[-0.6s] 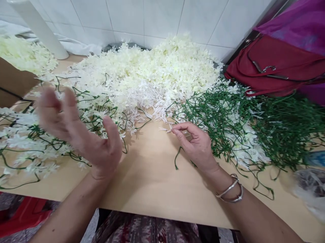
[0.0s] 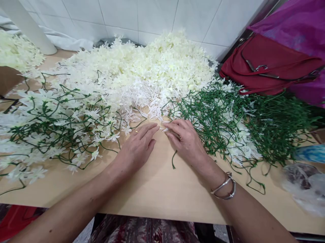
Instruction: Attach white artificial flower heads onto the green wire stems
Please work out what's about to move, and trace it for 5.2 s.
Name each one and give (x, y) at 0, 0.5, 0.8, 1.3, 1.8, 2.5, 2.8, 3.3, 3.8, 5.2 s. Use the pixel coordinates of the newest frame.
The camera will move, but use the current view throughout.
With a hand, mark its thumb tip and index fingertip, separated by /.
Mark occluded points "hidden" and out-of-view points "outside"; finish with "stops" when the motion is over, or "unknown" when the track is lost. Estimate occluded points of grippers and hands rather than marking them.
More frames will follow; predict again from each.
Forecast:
small white stamen: (164, 128) (171, 126) (182, 120) (192, 116) (186, 117) (182, 121) (179, 123) (176, 124) (177, 127) hidden
white artificial flower head: hidden hidden hidden hidden hidden (156, 98) (162, 97) (169, 123) (171, 126) (172, 127)
left hand: (152, 138)/(161, 129) (154, 139)/(159, 136) (164, 147)/(167, 142) (175, 117)/(177, 114) (174, 120)/(173, 113) (151, 99)/(156, 101) (161, 99)/(159, 97) (166, 121)/(165, 117) (165, 126)/(172, 122) (174, 128)/(168, 129)
right hand: (168, 131)/(162, 126) (176, 128)/(170, 127) (187, 119)/(183, 121) (195, 113)/(196, 115) (189, 116)/(189, 119) (184, 119)/(185, 122) (181, 121)/(185, 123) (180, 124)/(177, 122) (179, 128)/(178, 125) (173, 129)/(176, 119)

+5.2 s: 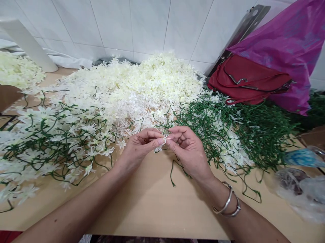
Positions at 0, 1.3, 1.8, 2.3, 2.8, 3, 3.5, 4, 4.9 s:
right hand: (166, 140)/(169, 131) (166, 139)/(168, 138) (166, 139)/(169, 138) (167, 139)/(171, 139) (164, 142)/(163, 135) (166, 139)/(166, 139) (169, 138)/(171, 138) (168, 138)/(168, 131) (164, 139)/(168, 141)

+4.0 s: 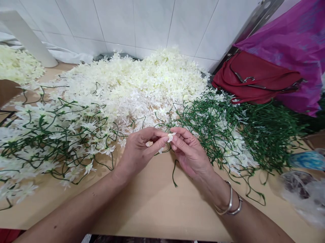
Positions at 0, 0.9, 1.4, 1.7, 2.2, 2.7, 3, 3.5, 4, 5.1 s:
white artificial flower head: (171, 137) (169, 140) (168, 140) (169, 142) (164, 136) (164, 135) (165, 136) (168, 139) (167, 140) (180, 133)
left hand: (169, 138)/(170, 141) (169, 137)/(169, 142) (167, 135)/(168, 137) (167, 140)/(169, 141) (164, 133)/(162, 135) (164, 132)/(162, 135) (165, 134)/(163, 136) (172, 139)/(168, 141) (168, 137)/(163, 143) (160, 148)/(161, 146)
right hand: (171, 137)/(172, 130) (168, 138)/(171, 140) (169, 139)/(170, 140) (167, 141)/(169, 141) (163, 144)/(168, 134) (168, 139)/(169, 138) (170, 139)/(167, 141) (172, 141)/(168, 134) (170, 139)/(166, 139) (182, 132)/(182, 133)

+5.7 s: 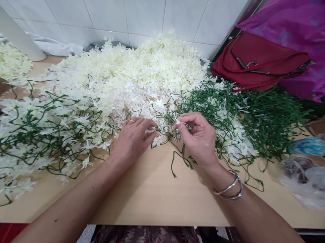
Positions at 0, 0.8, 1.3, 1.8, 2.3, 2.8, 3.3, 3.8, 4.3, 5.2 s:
white artificial flower head: (178, 122) (168, 130) (165, 133) (163, 135) (166, 131) (165, 133) (167, 130) (165, 133) (166, 131) (172, 157)
green wire stem: (160, 134) (158, 137) (157, 143) (158, 144) (157, 143) (155, 144) (155, 144) (155, 144) (156, 146) (154, 154)
left hand: (154, 132)/(154, 128) (156, 129)/(158, 129) (158, 131)/(159, 134) (160, 134)/(159, 136) (165, 133)/(161, 131) (164, 134)/(157, 131) (163, 133)/(162, 137) (161, 133)/(160, 137) (163, 135)/(162, 138) (159, 136)/(161, 134)
right hand: (179, 123)/(180, 123) (167, 130)/(168, 130) (167, 132)/(166, 136) (164, 133)/(166, 137) (165, 130)/(168, 131) (165, 133)/(162, 133) (165, 132)/(169, 131) (161, 133)/(165, 134) (163, 134)/(166, 133) (169, 127)/(169, 127)

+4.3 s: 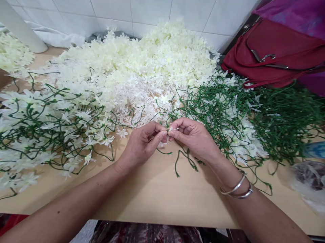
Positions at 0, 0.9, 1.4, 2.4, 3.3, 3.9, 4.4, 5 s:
white artificial flower head: (170, 129) (176, 155) stops
green wire stem: (159, 144) (157, 152) stops
small white stamen: hidden hidden (173, 122) (166, 129) (168, 130) (168, 131) (168, 132) hidden
white artificial flower head: hidden hidden hidden (157, 120) (167, 125) (169, 126) stops
left hand: (167, 133)/(166, 136) (163, 133)/(165, 131) (159, 128)/(158, 129) (156, 123)/(157, 121) (163, 128)/(166, 123) (164, 128)/(166, 127) (165, 128)/(165, 128) (170, 128)/(166, 128)
right hand: (168, 132)/(171, 131) (174, 125)/(174, 125) (182, 122)/(174, 125) (171, 130)/(171, 131) (167, 132)/(170, 132) (169, 130)/(171, 129) (170, 129)/(172, 130) (172, 129)/(171, 130)

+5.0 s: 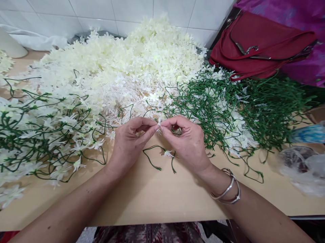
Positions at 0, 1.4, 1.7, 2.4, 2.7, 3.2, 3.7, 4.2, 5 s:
white artificial flower head: (168, 153) (168, 153) (168, 153) (168, 153) (168, 153) (168, 153) (168, 153) (172, 142) (157, 145)
green wire stem: (150, 151) (150, 151) (150, 151) (150, 151) (150, 151) (150, 151) (152, 159) (157, 143) (147, 137)
white artificial flower head: (159, 125) (161, 124) (161, 121) (159, 124) (160, 127) (160, 125) (169, 117) (166, 120) (160, 126)
left hand: (160, 127)/(156, 127) (159, 125)/(158, 126) (158, 124)/(156, 120) (160, 124)/(157, 123) (163, 128)/(159, 127) (159, 125)/(156, 127) (157, 170)/(159, 164) (161, 147)/(162, 149) (151, 124)/(150, 129)
right hand: (162, 127)/(161, 129) (161, 124)/(163, 125) (161, 125)/(162, 126) (159, 125)/(161, 127) (157, 127)/(160, 128) (157, 126)/(161, 126) (168, 117)/(172, 116) (167, 118)/(169, 118) (160, 124)/(165, 125)

